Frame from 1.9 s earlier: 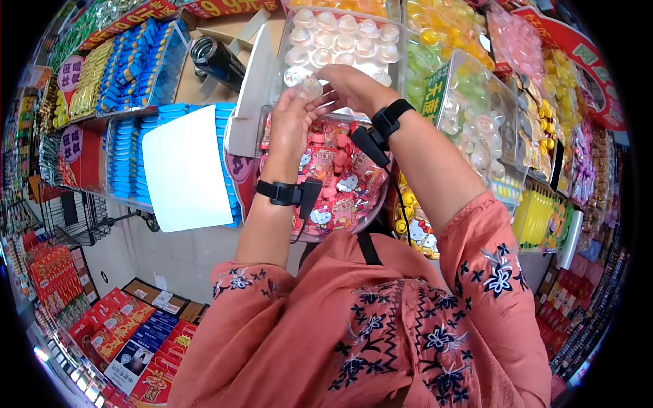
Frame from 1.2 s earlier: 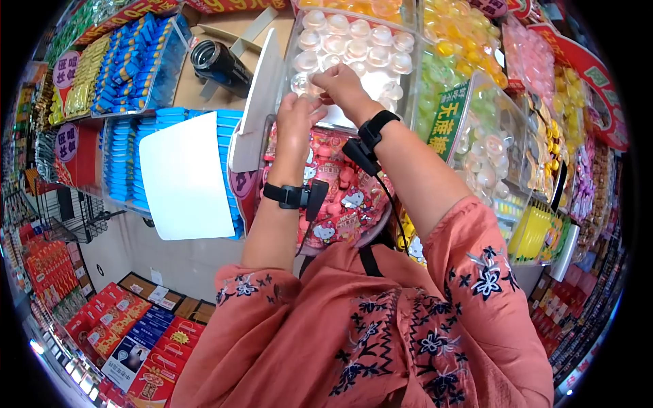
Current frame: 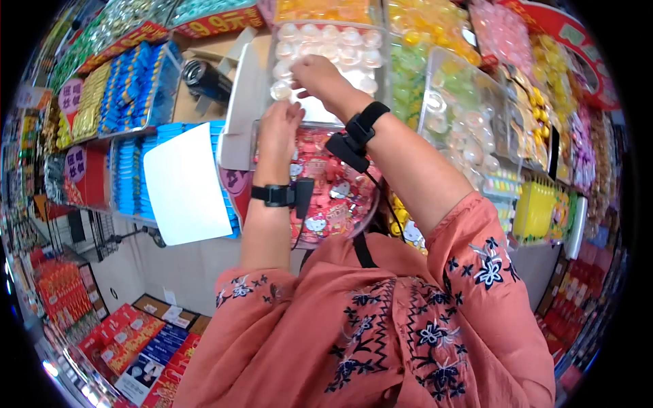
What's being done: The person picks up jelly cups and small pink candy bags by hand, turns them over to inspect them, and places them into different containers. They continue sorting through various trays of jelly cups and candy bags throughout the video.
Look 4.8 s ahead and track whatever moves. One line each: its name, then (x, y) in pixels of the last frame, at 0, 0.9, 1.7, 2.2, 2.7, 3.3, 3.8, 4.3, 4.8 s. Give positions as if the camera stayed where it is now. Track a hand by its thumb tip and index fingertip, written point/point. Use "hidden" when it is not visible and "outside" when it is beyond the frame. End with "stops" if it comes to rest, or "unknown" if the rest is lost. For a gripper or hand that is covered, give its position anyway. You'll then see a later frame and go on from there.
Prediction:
clear pale jelly cup: hidden (435, 103) (459, 117) (424, 153) (393, 145) (365, 140) (324, 114) (314, 114) (316, 103)
left hand: (283, 100)/(290, 99) (364, 157)/(363, 143) (397, 157)/(396, 146) (406, 147)/(418, 139) (376, 148)/(392, 131) (347, 144)/(365, 131) (308, 119)/(319, 109) (305, 117)/(310, 116) (299, 113)/(303, 111)
right hand: (290, 67)/(289, 73) (440, 112)/(443, 94) (453, 126)/(458, 103) (432, 173)/(438, 131) (413, 147)/(404, 128) (384, 134)/(375, 126) (337, 104)/(338, 104) (322, 104)/(324, 106) (326, 95)/(326, 96)

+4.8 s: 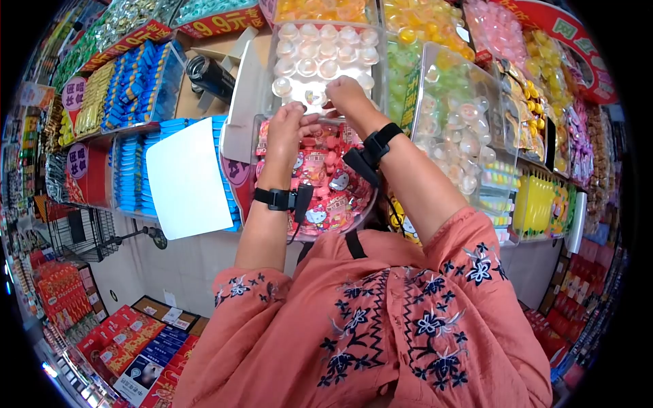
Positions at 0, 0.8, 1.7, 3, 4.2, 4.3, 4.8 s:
clear pale jelly cup: (315, 97) (312, 90) (311, 92) (303, 103) (296, 102) stops
left hand: (299, 105)/(303, 104) (291, 103)/(287, 100) (303, 112)/(296, 109) (311, 115)/(306, 112) (288, 102)/(285, 95) stops
right hand: (325, 89)/(325, 90) (320, 85)/(320, 88) (315, 90)/(317, 95) (311, 95)/(316, 86) (298, 95)/(302, 95) stops

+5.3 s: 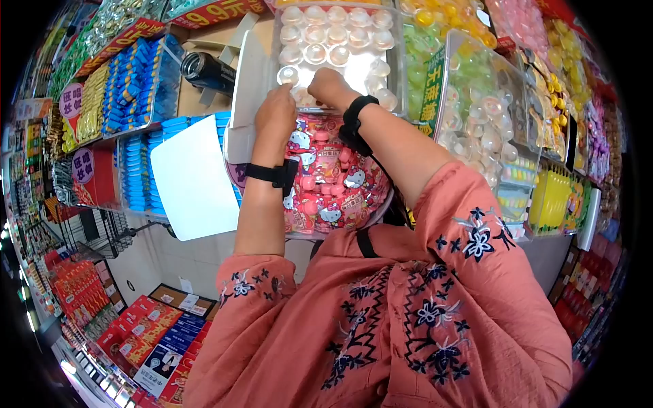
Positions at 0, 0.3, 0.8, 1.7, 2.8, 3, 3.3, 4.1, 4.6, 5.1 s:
clear pale jelly cup: (302, 97) (302, 95) (301, 95) (290, 97) (289, 99) (289, 99) (287, 99) (291, 98) stops
left hand: (289, 94)/(290, 86) (289, 95)/(289, 84) (293, 95)/(293, 86) (319, 109)/(305, 100) (320, 117)/(306, 106) (314, 120)/(300, 109) (308, 123)/(297, 113) (318, 128)/(314, 113) (386, 145)/(380, 127) (515, 144)/(508, 124)
right hand: (313, 89)/(316, 90) (312, 89)/(316, 96) (306, 84)/(308, 86) (304, 92)/(305, 92) (322, 98)/(325, 91) (309, 91)/(323, 85) (289, 95)/(302, 86) (271, 83)/(271, 78) (488, 152)/(475, 139) (522, 182)/(520, 167)

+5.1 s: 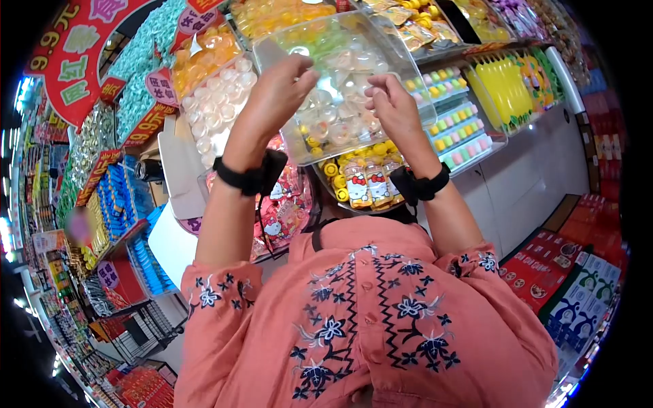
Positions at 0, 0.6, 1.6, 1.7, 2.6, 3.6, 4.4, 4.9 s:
clear pinkish jelly cup: hidden hidden (337, 93) (329, 95) (293, 109) (282, 116) (302, 116) (304, 111)
left hand: (314, 73)/(309, 66) (352, 102)/(344, 108) (323, 88)/(324, 83) (315, 93)/(316, 87) (300, 123)/(284, 100) (268, 117)/(271, 107) (245, 111)/(250, 101) (249, 115)/(246, 117)
right hand: (377, 90)/(370, 82) (384, 97)/(381, 87) (355, 80)/(340, 83) (350, 81)/(334, 84) (311, 97)/(304, 97) (296, 102)/(293, 106) (303, 105)/(294, 112) (306, 98)/(301, 106)

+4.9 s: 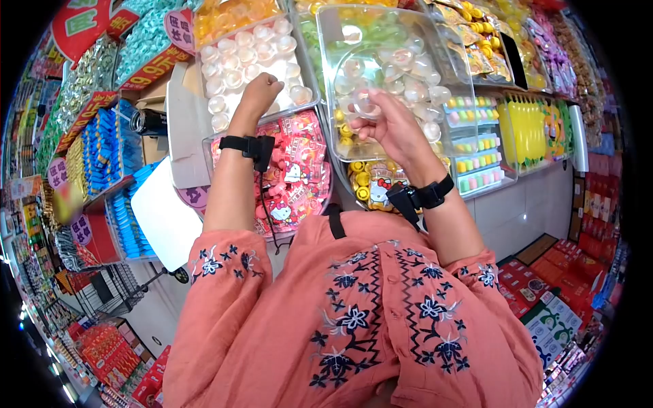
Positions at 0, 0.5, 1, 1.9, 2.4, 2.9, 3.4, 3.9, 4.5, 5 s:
pale peach jelly cup: (301, 95) (302, 95) (303, 95) (302, 95) (299, 95) (294, 64) stops
left hand: (281, 83)/(275, 84) (299, 92)/(292, 85) (303, 95)/(293, 84) (307, 91)/(294, 84) (283, 69)/(273, 74) (300, 69)/(290, 64) (300, 63)/(287, 61) (294, 61)/(281, 58) (289, 66)/(271, 63) (297, 86)/(280, 80)

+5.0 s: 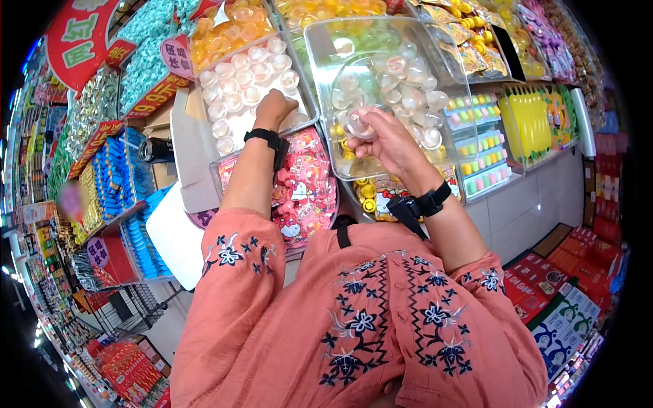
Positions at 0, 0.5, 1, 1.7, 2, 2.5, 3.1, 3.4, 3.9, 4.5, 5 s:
clear pinkish jelly cup: (360, 122) (358, 123) (358, 123) (358, 124) (358, 123) (358, 123) (360, 124) (358, 120) (340, 84) (257, 59) (265, 69)
left hand: (296, 104)/(279, 99) (282, 79)/(277, 83) (285, 70)/(283, 77) (289, 72)/(284, 78) (288, 74)/(281, 77) (289, 76)/(277, 71) (288, 78)/(275, 75) (284, 78)/(278, 75) (279, 76)/(280, 76) (275, 81)/(278, 79) (275, 81)/(278, 81)
right hand: (362, 113)/(354, 114) (361, 112)/(352, 115) (362, 113)/(351, 116) (361, 113)/(350, 116) (361, 113)/(352, 117) (362, 113)/(351, 117) (362, 113)/(352, 116) (363, 112)/(353, 113) (342, 80)/(331, 75) (241, 60)/(252, 66) (251, 69)/(264, 77)

